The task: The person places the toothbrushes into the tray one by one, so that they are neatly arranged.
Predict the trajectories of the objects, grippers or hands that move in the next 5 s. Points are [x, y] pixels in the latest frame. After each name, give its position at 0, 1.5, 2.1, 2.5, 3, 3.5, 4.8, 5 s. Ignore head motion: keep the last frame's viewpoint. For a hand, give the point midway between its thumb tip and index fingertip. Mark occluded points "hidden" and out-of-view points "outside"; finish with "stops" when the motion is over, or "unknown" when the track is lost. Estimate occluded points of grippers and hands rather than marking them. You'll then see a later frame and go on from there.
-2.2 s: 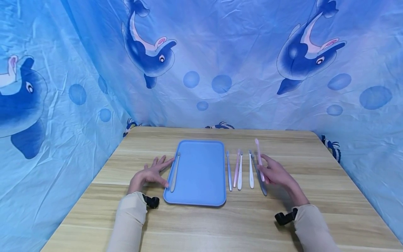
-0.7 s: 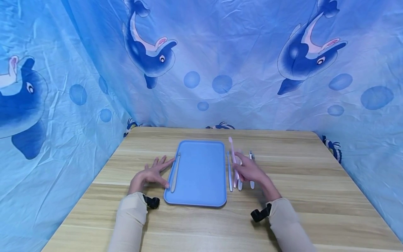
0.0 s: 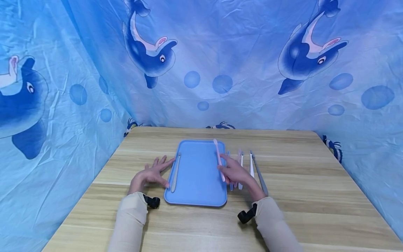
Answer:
pink toothbrush: [219, 160] [200, 160] [193, 161] [189, 163] [184, 166] [182, 168] stops
right hand: [215, 161] [194, 160] [187, 161] [183, 163] [177, 167] [174, 171] [173, 176] [173, 176]

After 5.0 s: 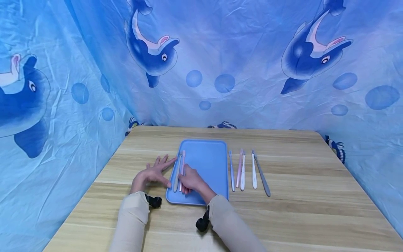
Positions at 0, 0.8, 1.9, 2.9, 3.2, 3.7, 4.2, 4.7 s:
right hand: [175, 176] [178, 166] [186, 162] [200, 159] [202, 158] [209, 158] [214, 158] [222, 159]

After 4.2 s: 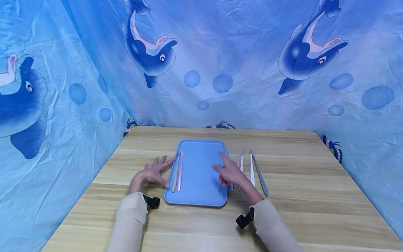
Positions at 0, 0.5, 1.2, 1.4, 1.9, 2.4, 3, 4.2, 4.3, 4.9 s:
right hand: [212, 158] [220, 159] [230, 159] [233, 160] [240, 161] [248, 164] [256, 165] [258, 171] stops

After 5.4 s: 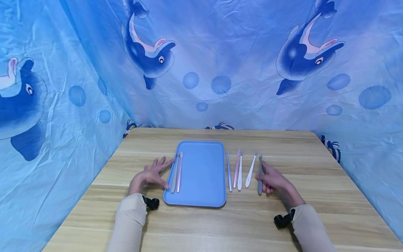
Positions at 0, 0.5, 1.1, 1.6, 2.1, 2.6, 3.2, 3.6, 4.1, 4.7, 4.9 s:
gray toothbrush: [260, 175] [258, 173] [255, 168] [247, 166] [239, 164] [233, 165] [224, 165] [219, 165] [213, 167] [207, 167] [205, 168]
right hand: [257, 169] [255, 165] [252, 160] [245, 159] [236, 158] [230, 157] [221, 158] [216, 159] [211, 160] [206, 161] [204, 162]

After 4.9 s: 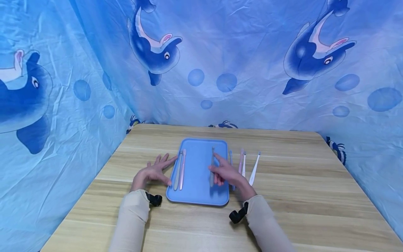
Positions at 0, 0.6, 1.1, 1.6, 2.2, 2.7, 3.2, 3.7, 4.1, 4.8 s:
gray toothbrush: [212, 167] [208, 168] [203, 169] [198, 171] [192, 170] [188, 170] stops
right hand: [207, 160] [202, 162] [198, 163] [192, 164] [186, 164] [183, 164] stops

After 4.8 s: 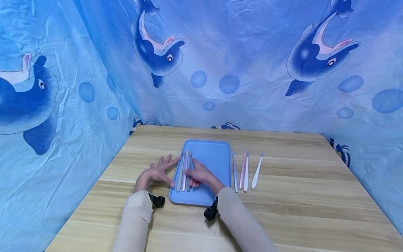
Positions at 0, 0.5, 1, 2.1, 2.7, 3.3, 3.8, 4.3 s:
right hand: [185, 166] [184, 161] [184, 157] [195, 156] [202, 156] [212, 156] [221, 156] [230, 157]

